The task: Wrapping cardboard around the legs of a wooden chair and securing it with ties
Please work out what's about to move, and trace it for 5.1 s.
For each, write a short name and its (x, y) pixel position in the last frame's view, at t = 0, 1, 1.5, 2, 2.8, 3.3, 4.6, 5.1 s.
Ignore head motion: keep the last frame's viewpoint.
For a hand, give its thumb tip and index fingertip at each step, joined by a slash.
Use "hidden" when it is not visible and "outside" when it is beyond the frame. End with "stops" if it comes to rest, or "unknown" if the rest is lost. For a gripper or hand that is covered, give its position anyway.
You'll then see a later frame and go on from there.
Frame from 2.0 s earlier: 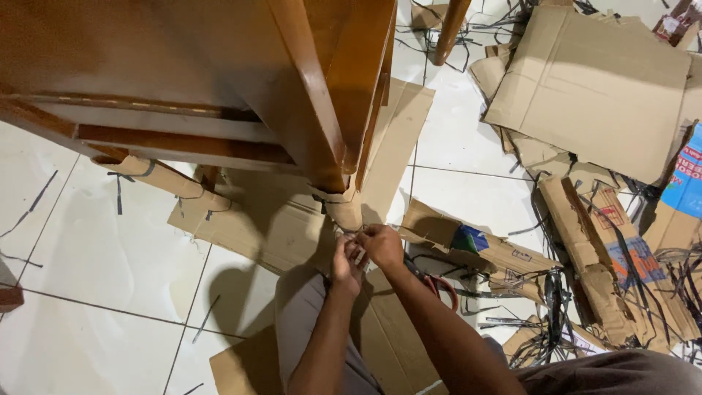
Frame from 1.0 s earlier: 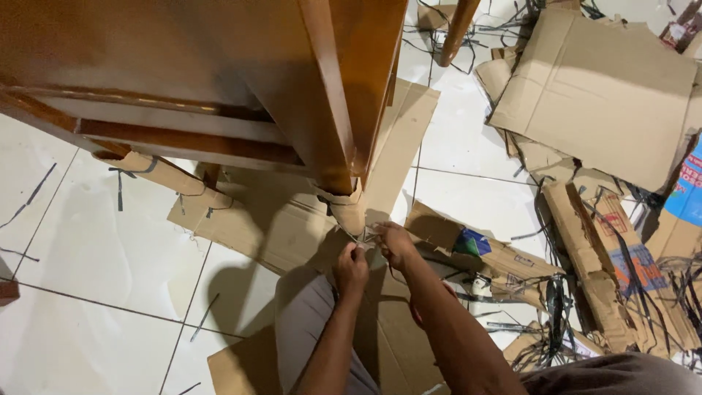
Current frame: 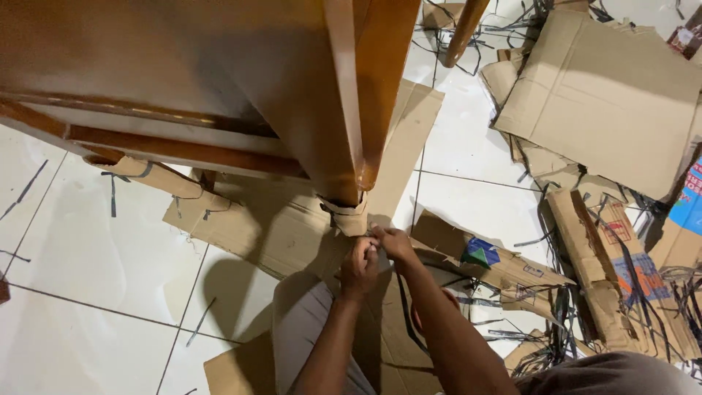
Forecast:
left hand: (372, 248)/(376, 244) (356, 242)/(361, 253) (356, 247)/(357, 246) stops
right hand: (372, 224)/(376, 233) (374, 193)/(372, 204) (376, 229)/(377, 232) (366, 249)/(365, 243) (362, 244)/(363, 247) (366, 244)/(366, 247) (366, 246)/(365, 242) (365, 245)/(370, 246)

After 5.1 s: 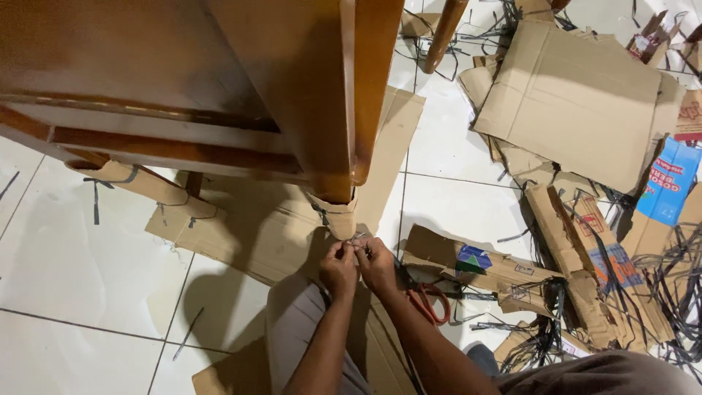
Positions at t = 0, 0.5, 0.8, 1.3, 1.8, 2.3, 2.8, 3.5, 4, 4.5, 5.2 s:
red-handled scissors: (423, 298) (423, 298) (423, 298) (423, 298) (423, 298) (423, 298) (414, 299) (397, 294) (380, 308) (374, 296) (377, 289)
black plastic tie: (355, 240) (359, 241) (361, 243) (359, 250) (363, 249) (357, 255) (348, 247) (341, 245) stops
left hand: (349, 245)/(347, 246) (346, 244)/(352, 247) (347, 243)/(354, 247) (363, 241)/(360, 246) (361, 239)/(360, 246) (358, 239)/(360, 244) (356, 254)/(352, 256) (346, 257)/(346, 253) stops
right hand: (355, 245)/(360, 246) (369, 236)/(373, 242) (372, 237)/(375, 246) (366, 256)/(366, 262) (365, 265)/(366, 269) (365, 283)/(365, 284) (411, 305)/(428, 294) (394, 304)/(399, 290) (375, 312)/(375, 300) (376, 294)/(372, 287) (377, 286)/(376, 284)

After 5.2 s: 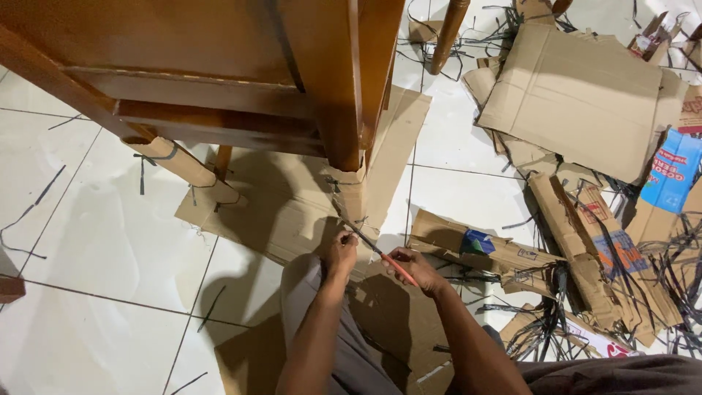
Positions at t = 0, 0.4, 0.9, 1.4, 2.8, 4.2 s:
red-handled scissors: (386, 259) (385, 258) (383, 256) (386, 256) (409, 279) (409, 279)
black plastic tie: hidden hidden hidden hidden (429, 211) (340, 213)
left hand: (354, 236)/(356, 236) (353, 238)/(355, 238) (354, 238)/(356, 237) (353, 238)/(354, 238) (345, 224)/(329, 206) (345, 228)/(333, 211)
right hand: (386, 259)/(385, 259) (386, 259)/(384, 259) (384, 259)/(383, 257) (384, 258)/(382, 258) (430, 221)/(429, 212) (331, 202)/(352, 198)

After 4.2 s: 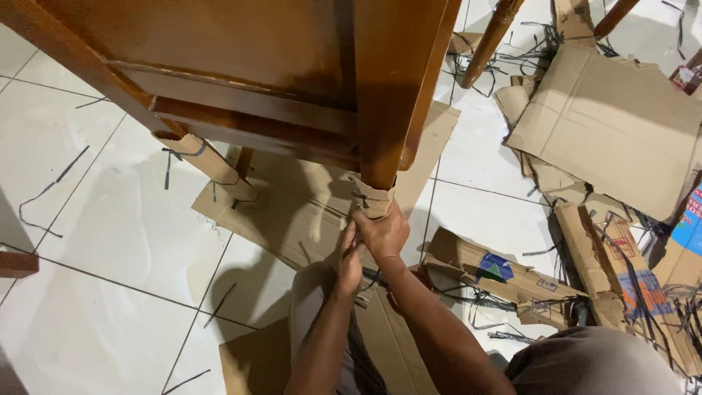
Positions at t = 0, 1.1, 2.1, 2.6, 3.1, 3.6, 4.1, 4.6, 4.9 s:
black plastic tie: (362, 225) (360, 223) (378, 231) (378, 235) (383, 239) (387, 242) (381, 236) (381, 239) (389, 240)
left hand: (363, 238)/(352, 219) (350, 225)/(351, 219) (368, 230)/(366, 234) (367, 233)/(364, 236) (389, 243)/(389, 247) (390, 241)/(389, 243) (385, 252)/(386, 248) (379, 255)/(377, 246) (378, 241)/(381, 241)
right hand: (355, 213)/(376, 210) (356, 216)/(379, 208) (392, 236)/(385, 225) (387, 249)/(382, 236) (396, 249)/(387, 239) (397, 257)/(391, 258) (382, 237)/(387, 233) (390, 243)/(390, 245) (403, 262)/(403, 266)

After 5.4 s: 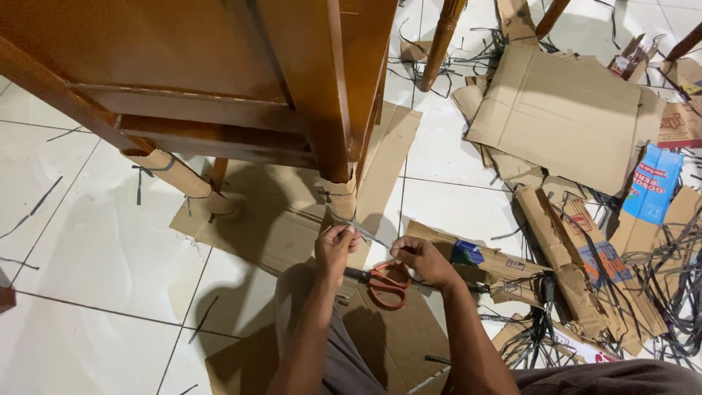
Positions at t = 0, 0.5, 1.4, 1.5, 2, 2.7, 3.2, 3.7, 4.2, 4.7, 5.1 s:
black plastic tie: (364, 233) (350, 224) (349, 224) (347, 225) (347, 225) (347, 225) (345, 227) (346, 217) (355, 211) (352, 213) (347, 209)
left hand: (351, 230)/(355, 228) (354, 230)/(354, 230) (346, 232)/(350, 240) (340, 229)/(348, 235) (331, 219)/(343, 226) (344, 236)/(343, 229) (337, 238)/(342, 239) (334, 243)/(335, 257) (347, 224)/(358, 228) (329, 214)/(339, 232) (332, 215)/(343, 231)
right hand: (389, 254)/(390, 256) (371, 233)/(371, 222) (356, 230)/(352, 228) (355, 228)/(354, 231) (352, 225)/(358, 235) (349, 228)/(354, 239) (357, 227)/(354, 221) (366, 194)/(365, 189) (366, 201)/(366, 207) (382, 179)/(378, 189) (379, 167)/(375, 179)

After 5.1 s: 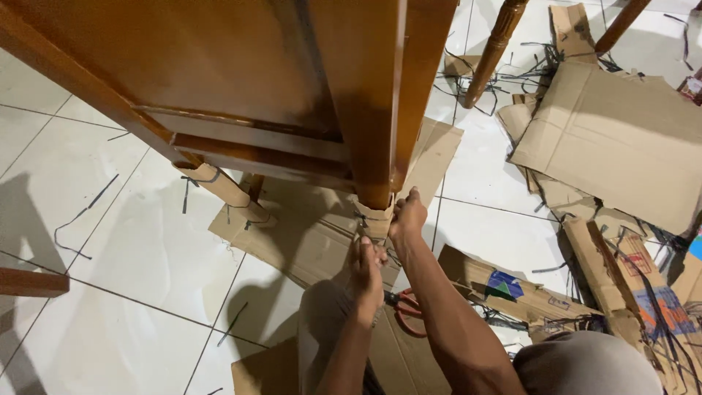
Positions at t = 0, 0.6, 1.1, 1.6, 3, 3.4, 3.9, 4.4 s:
black plastic tie: (378, 232) (378, 239) (380, 242) (383, 245) (394, 245) stops
left hand: (364, 239)/(373, 255) (359, 241)/(367, 257) (359, 243)/(368, 253) (373, 244)/(380, 252) (384, 239)/(380, 241) stops
right hand: (414, 190)/(409, 203) (409, 189)/(409, 204) (393, 233)/(391, 232) (390, 245)/(390, 241) (389, 246)/(388, 245) (390, 246)/(388, 247) stops

